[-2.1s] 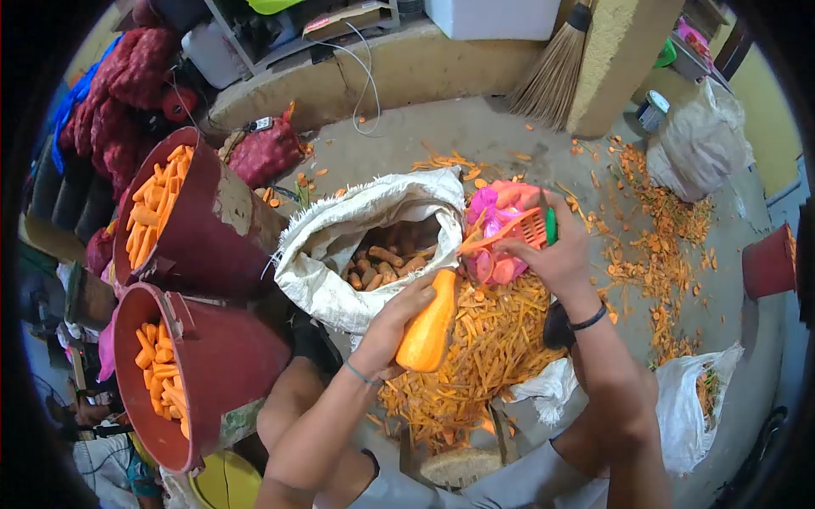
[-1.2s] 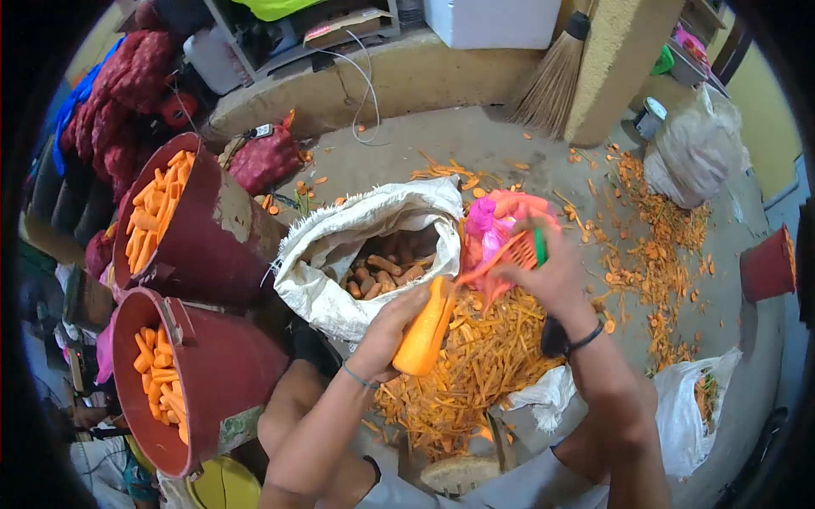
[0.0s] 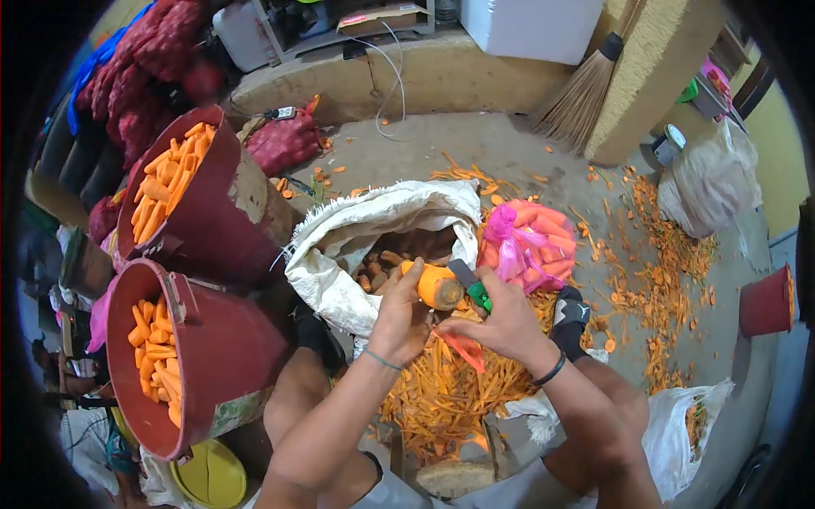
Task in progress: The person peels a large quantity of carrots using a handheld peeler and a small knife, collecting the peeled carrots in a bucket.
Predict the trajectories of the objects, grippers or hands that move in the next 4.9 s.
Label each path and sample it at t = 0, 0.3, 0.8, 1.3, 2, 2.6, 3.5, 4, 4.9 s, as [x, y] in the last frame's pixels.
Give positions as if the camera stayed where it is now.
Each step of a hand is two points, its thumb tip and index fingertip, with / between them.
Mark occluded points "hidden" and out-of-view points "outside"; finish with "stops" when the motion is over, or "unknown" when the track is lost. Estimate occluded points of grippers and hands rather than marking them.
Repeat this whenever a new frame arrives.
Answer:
large split carrot: [432, 284] [442, 283] [437, 278] [433, 269] [440, 260] [451, 274] [453, 280] [441, 274] [434, 290]
orange plastic peeler: [461, 346] [447, 351] [449, 344] [451, 319] [457, 304] hidden hidden hidden [413, 332]
green-handled knife: [474, 288] [478, 282] [476, 289] [479, 308] [483, 319] [482, 284] [478, 284] [461, 305] [508, 290]
left hand: [415, 258]/[433, 263] [424, 263]/[442, 264] [416, 262]/[421, 262] [431, 262]/[398, 247] [436, 251]/[417, 241] [441, 250]/[453, 235] [452, 261]/[452, 243] [437, 251]/[440, 236] [446, 287]/[443, 269]
right hand: [440, 331]/[472, 284] [443, 320]/[475, 276] [445, 309]/[475, 294] [461, 287]/[457, 302] [474, 297]/[464, 315] [440, 336]/[481, 270] [447, 336]/[486, 285] [441, 325]/[470, 308] [485, 303]/[475, 284]

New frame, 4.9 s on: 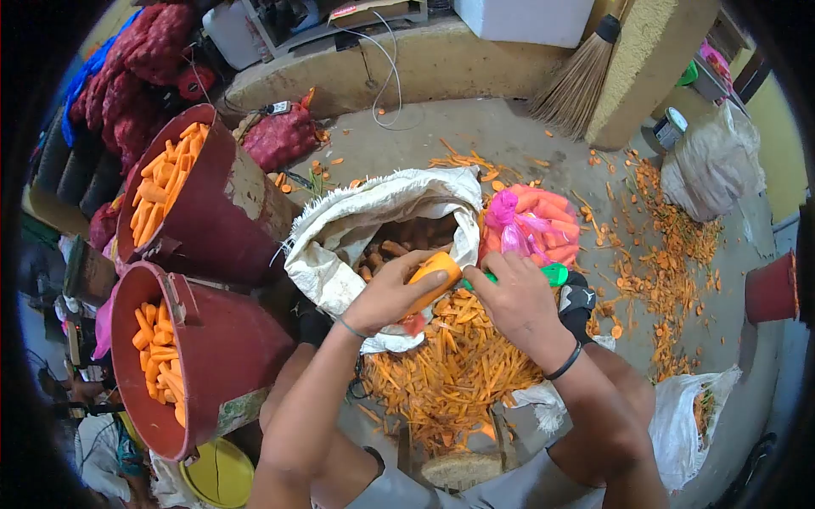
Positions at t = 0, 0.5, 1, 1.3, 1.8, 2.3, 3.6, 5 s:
large split carrot: [433, 279] [417, 255] [433, 265] [425, 259] [413, 256] [414, 255] hidden hidden
orange plastic peeler: [413, 323] [444, 292] [453, 297] hidden hidden hidden [464, 250] [521, 259]
green-handled knife: [509, 277] [465, 272] [466, 260] [454, 279] [446, 313] [463, 310] [514, 236] [540, 236]
left hand: [445, 275]/[442, 257] [395, 225]/[427, 229] [409, 233]/[444, 233] [397, 230]/[434, 229] [392, 230]/[411, 226] [390, 229]/[412, 222] [396, 212]/[405, 209] [431, 268]/[426, 252]
right hand: [486, 291]/[475, 271] [441, 318]/[469, 253] [433, 323]/[473, 254] [429, 315]/[461, 266] [424, 308]/[440, 318] [452, 293]/[465, 315] [488, 235]/[487, 220] [538, 243]/[537, 230]

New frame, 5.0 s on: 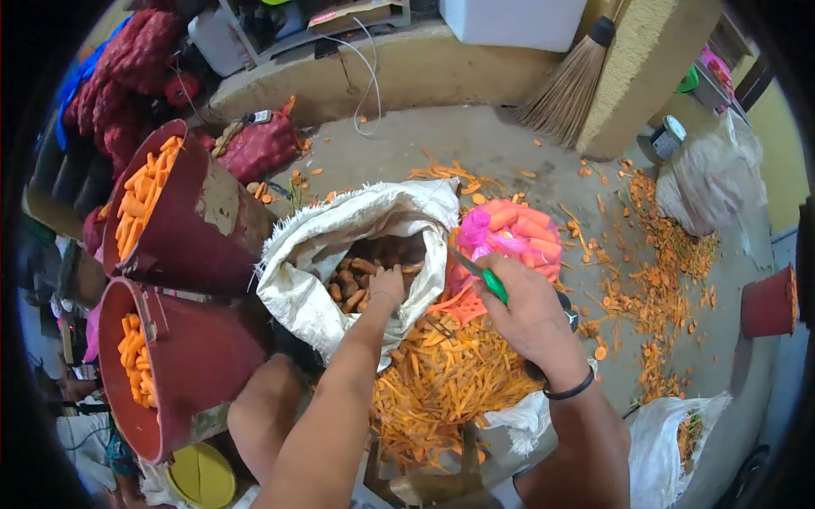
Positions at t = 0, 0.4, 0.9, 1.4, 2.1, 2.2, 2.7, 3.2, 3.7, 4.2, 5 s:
medium carrot: hidden [378, 257] [404, 322] [391, 319] [386, 321] [387, 320] [401, 321] [387, 307] [373, 298] [396, 334] [386, 344]
orange plastic peeler: [463, 303] [492, 277] [450, 297] hidden hidden hidden hidden [408, 357] [449, 299] [418, 320] [471, 272]
green-handled knife: [488, 277] [548, 248] [466, 272] [432, 308] [428, 317] [426, 320] [444, 341] [484, 323] [498, 293] [466, 299] [516, 268]
left hand: [400, 287]/[396, 270] [381, 267]/[391, 246] [414, 338]/[422, 295] [398, 343]/[403, 296] [396, 343]/[398, 304] [393, 341]/[395, 302] [406, 339]/[415, 298] [372, 275]/[396, 271] [348, 265]/[374, 260] [391, 298]/[415, 303] [385, 307]/[410, 313]
right hand: [485, 286]/[485, 270] [524, 252]/[531, 241] [459, 279]/[472, 262] [402, 343]/[422, 306] [397, 341]/[435, 327] [397, 341]/[436, 331] [415, 344]/[431, 336] [469, 327]/[470, 296] [466, 294]/[471, 282] [426, 323]/[443, 279] [446, 298]/[480, 258]

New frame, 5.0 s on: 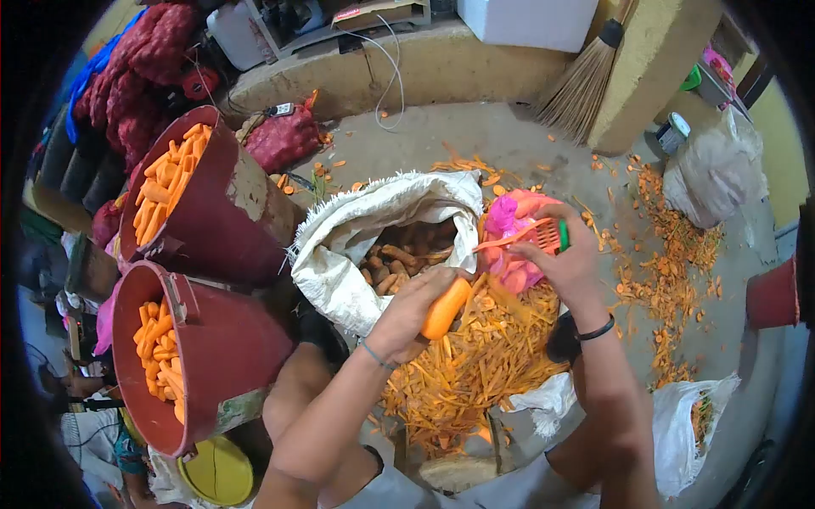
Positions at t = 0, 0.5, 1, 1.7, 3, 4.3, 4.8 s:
medium carrot: [446, 308] [444, 295] [446, 306] [448, 309] [436, 304] [415, 253] [440, 293]
orange plastic peeler: [525, 237] [465, 298] [522, 243] [518, 246] [461, 305] [438, 323] hidden
green-handled knife: [563, 233] [507, 287] [560, 238] [560, 242] [503, 299] [490, 268] [481, 284]
left hand: [447, 271]/[466, 278] [446, 261]/[465, 269] [445, 269]/[463, 277] [449, 270]/[467, 279] [439, 266]/[457, 281] [401, 250]/[410, 223] [452, 313]/[461, 276]
right hand: [503, 260]/[531, 225] [472, 308]/[494, 266] [503, 261]/[534, 224] [503, 257]/[537, 220] [470, 299]/[496, 255] [469, 269]/[474, 264] [451, 316]/[459, 276]

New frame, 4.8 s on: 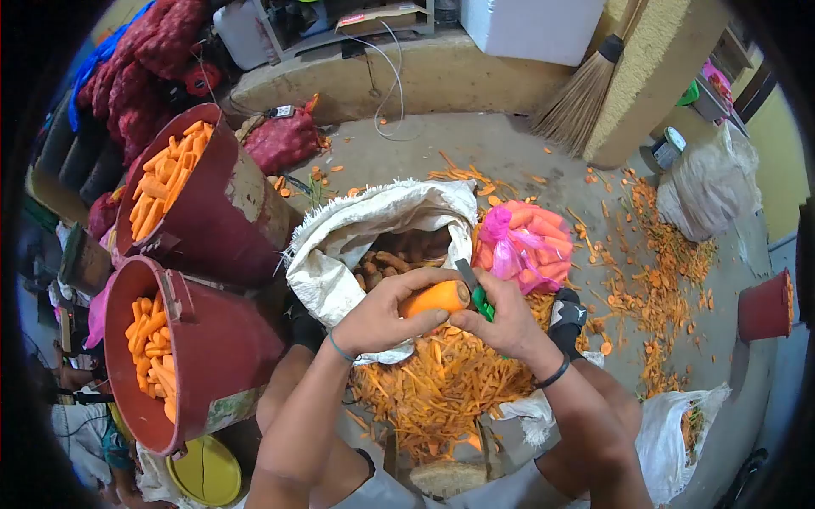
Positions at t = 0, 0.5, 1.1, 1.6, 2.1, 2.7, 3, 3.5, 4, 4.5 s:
medium carrot: [436, 299] [441, 303] [328, 232] hidden hidden hidden hidden hidden hidden hidden
short thick carrot: hidden hidden hidden hidden hidden hidden hidden [425, 253] [425, 283] [438, 310]
orange plastic peeler: hidden hidden [369, 263] [366, 268] [523, 225] [489, 271] [485, 273] [505, 261] [493, 262] [527, 232]
green-handled knife: [476, 291] [479, 301] [491, 308] [490, 273] [560, 246] [532, 256] [523, 255] [548, 239] [530, 254] [568, 233]
left hand: [448, 319]/[457, 283] [451, 327]/[458, 287] [340, 241]/[336, 214] [286, 235]/[315, 210] [403, 238]/[401, 229] [409, 296]/[406, 287] [415, 300]/[416, 291] [416, 276]/[408, 227] [418, 258]/[423, 253] [438, 278]/[446, 278]
right hand: [446, 322]/[454, 283] [453, 321]/[460, 302] [461, 316]/[475, 295] [474, 286]/[474, 249] [531, 238]/[534, 219] [519, 258]/[517, 240] [514, 260]/[511, 239] [530, 241]/[527, 226] [481, 275]/[503, 232] [508, 249]/[539, 209]

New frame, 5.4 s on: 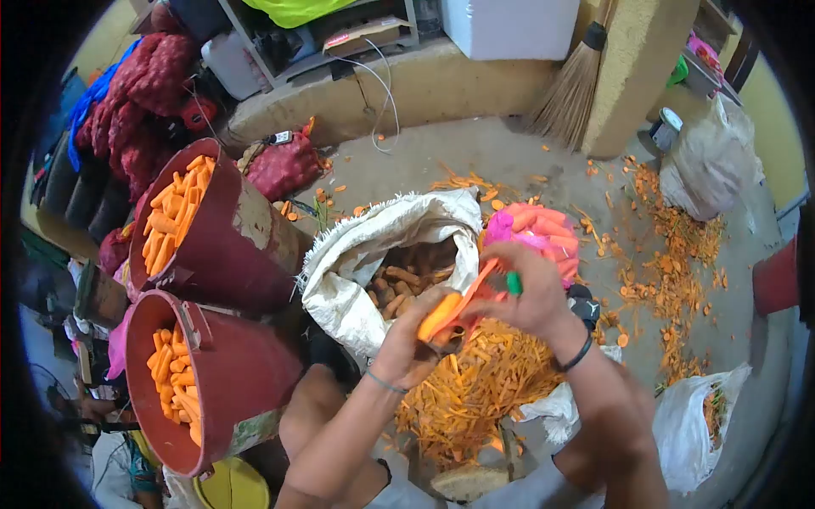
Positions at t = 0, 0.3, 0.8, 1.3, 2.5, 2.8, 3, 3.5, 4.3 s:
short thick carrot: [439, 317] [437, 316] [442, 331] [430, 318] [444, 339] [444, 336] [439, 329] stops
orange plastic peeler: [471, 296] [477, 287] [520, 237] [466, 306] [499, 262] [468, 305] [524, 238] [466, 309] [505, 254]
green-handled knife: [513, 282] [513, 276] [558, 236] [504, 295] [539, 252] [511, 283] [561, 236] [504, 302] [540, 245]
left hand: [435, 291]/[457, 292] [426, 285]/[452, 288] [431, 298]/[456, 306] [423, 290]/[440, 292] [439, 298]/[456, 309] [435, 295]/[457, 304] [432, 291]/[456, 299] [430, 290]/[460, 306] [422, 281]/[450, 294]
right hand: [466, 308]/[491, 254] [474, 289]/[500, 238] [504, 249]/[542, 211] [462, 321]/[485, 267] [488, 272]/[520, 226] [467, 312]/[492, 258] [499, 259]/[534, 216] [466, 313]/[490, 260] [494, 266]/[524, 225]

